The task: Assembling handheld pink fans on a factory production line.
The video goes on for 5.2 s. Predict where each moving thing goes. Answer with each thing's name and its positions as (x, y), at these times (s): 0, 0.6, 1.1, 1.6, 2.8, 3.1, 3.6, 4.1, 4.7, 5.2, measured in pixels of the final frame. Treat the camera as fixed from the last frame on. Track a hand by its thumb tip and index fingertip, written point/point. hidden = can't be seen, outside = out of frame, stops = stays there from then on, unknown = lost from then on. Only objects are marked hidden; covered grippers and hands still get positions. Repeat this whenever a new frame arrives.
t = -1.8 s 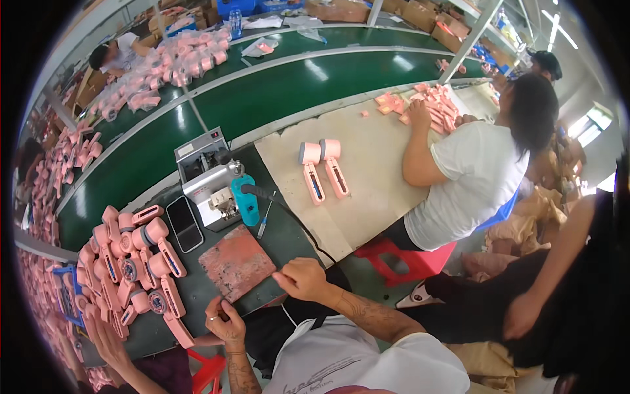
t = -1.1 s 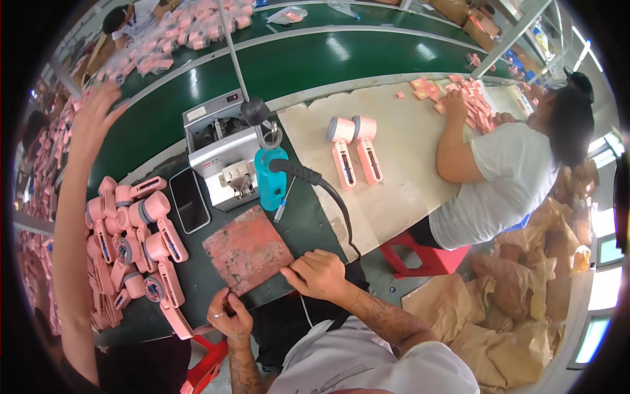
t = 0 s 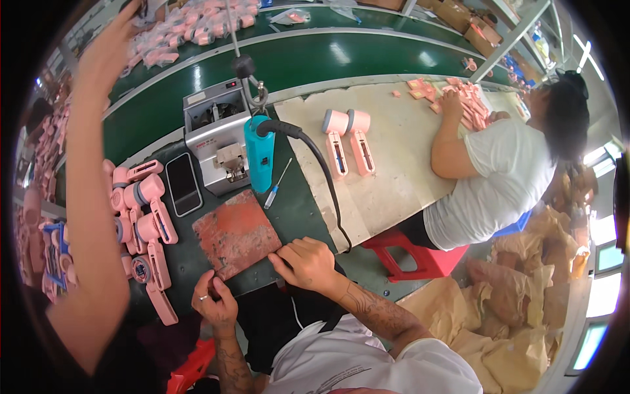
left hand: (213, 279)/(209, 272) (218, 273)/(213, 266) (227, 280)/(221, 274) (229, 281)/(222, 274) (229, 273)/(219, 267) (231, 274)/(219, 267) (230, 275)/(221, 268) (229, 275)/(223, 269) (221, 278)/(215, 272) (219, 277)/(214, 272)
right hand: (273, 256)/(285, 259) (277, 251)/(288, 257) (285, 254)/(296, 261) (290, 256)/(300, 263) (288, 251)/(297, 254) (289, 251)/(298, 255) (288, 252)/(298, 257) (285, 254)/(296, 261) (277, 258)/(290, 263) (276, 258)/(289, 263)

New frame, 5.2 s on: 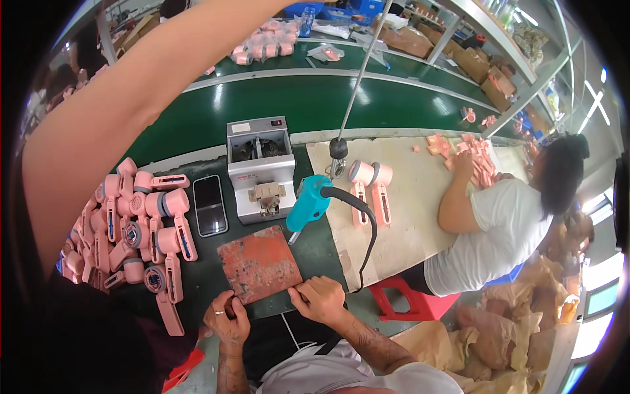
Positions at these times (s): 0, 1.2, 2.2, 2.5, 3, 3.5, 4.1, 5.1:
teal electric screwdriver: (309, 203) (341, 228) (372, 253) (369, 259) (291, 170) (289, 186) (296, 206) (284, 180)
pink handheld fan: (359, 191) (359, 191) (315, 257) (295, 264) (284, 255) (284, 249) stops
left hand: (233, 299)/(229, 293) (261, 283)/(258, 275) (313, 267)/(311, 257) (293, 277)/(287, 267) (289, 263)/(281, 241) (289, 260)/(279, 236) (290, 261)/(279, 240) (278, 257)/(278, 239)
right hand: (291, 289)/(303, 294) (319, 243)/(327, 215) (363, 262)/(354, 238) (382, 259)/(345, 251) (277, 166)/(273, 163) (274, 184)/(271, 183) (283, 207)/(282, 205) (273, 174)/(268, 178)

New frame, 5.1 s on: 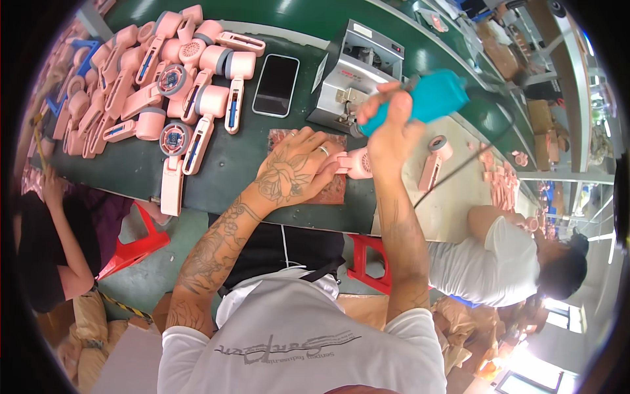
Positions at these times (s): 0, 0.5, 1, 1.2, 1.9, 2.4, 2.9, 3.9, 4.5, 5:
teal electric screwdriver: (417, 103) (421, 149) (420, 156) (444, 192) (409, 232) (419, 234) (419, 241) (445, 237) (432, 179) (429, 172)
pink handheld fan: (345, 163) (347, 164) (343, 164) (351, 194) (81, 89) (90, 185) (98, 148) (118, 150) stops
pink handheld fan: (434, 163) (434, 163) (434, 163) (434, 163) (434, 163) (434, 163) (434, 163) (393, 169) (345, 180) (344, 181)
left hand: (332, 169)/(340, 152) (332, 170)/(337, 153) (341, 170)/(344, 160) (334, 196)/(348, 177) (100, 80)/(89, 73) (101, 192)/(84, 188) (122, 157)/(113, 145) (380, 177)/(383, 164) (337, 189)/(338, 171) (337, 189)/(334, 176)
right hand: (401, 91)/(382, 91) (402, 147)/(382, 134) (395, 152)/(380, 146) (453, 197)/(421, 166) (412, 242)/(385, 208) (420, 247)/(394, 211) (409, 253)/(391, 218) (438, 242)/(429, 215) (435, 192)/(399, 143) (422, 182)/(390, 136)

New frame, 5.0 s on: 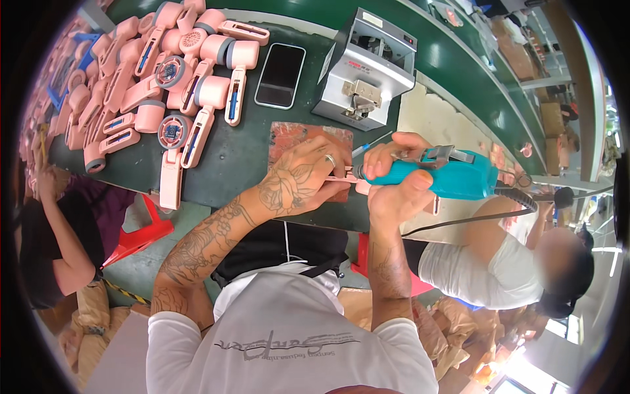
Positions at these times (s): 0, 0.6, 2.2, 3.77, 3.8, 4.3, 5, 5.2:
teal electric screwdriver: (435, 174) (437, 175) (424, 128) (429, 151) (428, 151) (427, 148) (464, 135) (457, 134)
pink handheld fan: (346, 177) (348, 178) (349, 165) (348, 163) (347, 163) (348, 159) (193, 147) (134, 182)
left hand: (339, 185)/(336, 173) (340, 184)/(338, 169) (344, 177)/(341, 152) (334, 169)/(339, 151) (333, 170)/(339, 152) (339, 165)/(345, 149) (194, 177)/(182, 155) (140, 192)/(125, 182)
right hand: (427, 186)/(395, 133) (423, 188)/(391, 134) (399, 118)/(384, 114) (408, 146)/(389, 130) (406, 146)/(388, 132) (394, 147)/(380, 141) (464, 121)/(451, 113) (455, 121)/(439, 112)

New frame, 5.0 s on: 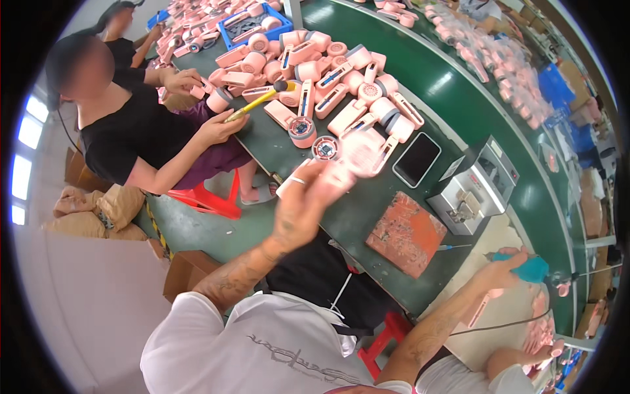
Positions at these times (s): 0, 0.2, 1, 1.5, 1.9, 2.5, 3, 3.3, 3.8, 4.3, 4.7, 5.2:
teal electric screwdriver: (522, 266) (517, 263) (504, 244) (482, 357) (483, 334) (498, 279) (498, 276) (499, 277) (497, 279) (519, 225) (507, 208) (496, 238)
pink handheld fan: (345, 169) (267, 158) hidden hidden hidden hidden hidden hidden hidden hidden hidden hidden
pink handheld fan: (481, 305) (481, 305) (481, 305) (485, 294) (460, 278) (432, 263) (431, 264) (430, 265) (431, 265) (435, 251) stops
left hand: (328, 190)/(329, 169) (266, 169)/(258, 153) (394, 195)/(403, 177) (481, 307)/(475, 288) (450, 279)/(456, 267) (426, 267)/(428, 252) (426, 268)/(426, 254) (425, 269)/(423, 255) (426, 269)/(432, 256) (424, 260)/(435, 241) (424, 254)/(435, 232) (425, 256)/(430, 234)
right hand: (527, 253)/(519, 245) (520, 251)/(512, 241) (493, 236)/(495, 231) (476, 342)/(487, 333) (481, 332)/(478, 308) (496, 283)/(486, 247) (492, 276)/(482, 243) (491, 278)/(481, 244) (490, 280)/(479, 244) (515, 214)/(503, 200) (498, 197)/(487, 195) (487, 225)/(475, 221)

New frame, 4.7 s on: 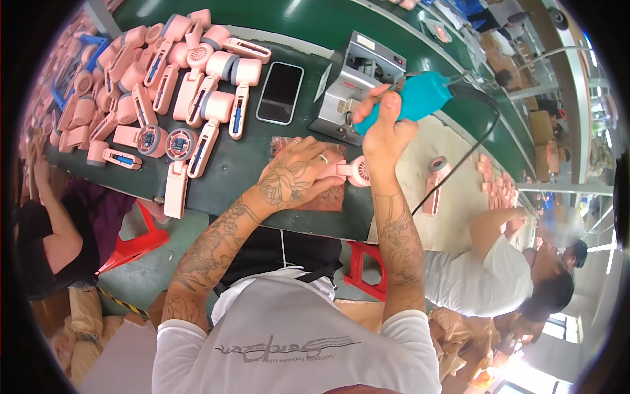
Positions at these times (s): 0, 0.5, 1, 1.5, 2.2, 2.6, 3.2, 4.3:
teal electric screwdriver: (408, 101) (407, 139) (408, 127) (409, 107) (409, 161) (413, 162) (437, 227) (421, 232)
pink handheld fan: (341, 171) (342, 172) (341, 171) (341, 171) (341, 173) (342, 170) (120, 167) (96, 108)
left hand: (338, 183)/(337, 155) (340, 184)/(333, 159) (337, 182)/(333, 159) (332, 177)/(335, 160) (335, 179)/(338, 160) (339, 173)/(340, 166) (133, 180)/(121, 169) (120, 99)/(97, 95)
right hand: (391, 94)/(377, 95) (390, 131)/(375, 128) (394, 118)/(378, 119) (392, 96)/(377, 98) (390, 156)/(375, 152) (390, 160)/(379, 153) (447, 231)/(422, 202) (423, 241)/(402, 211)

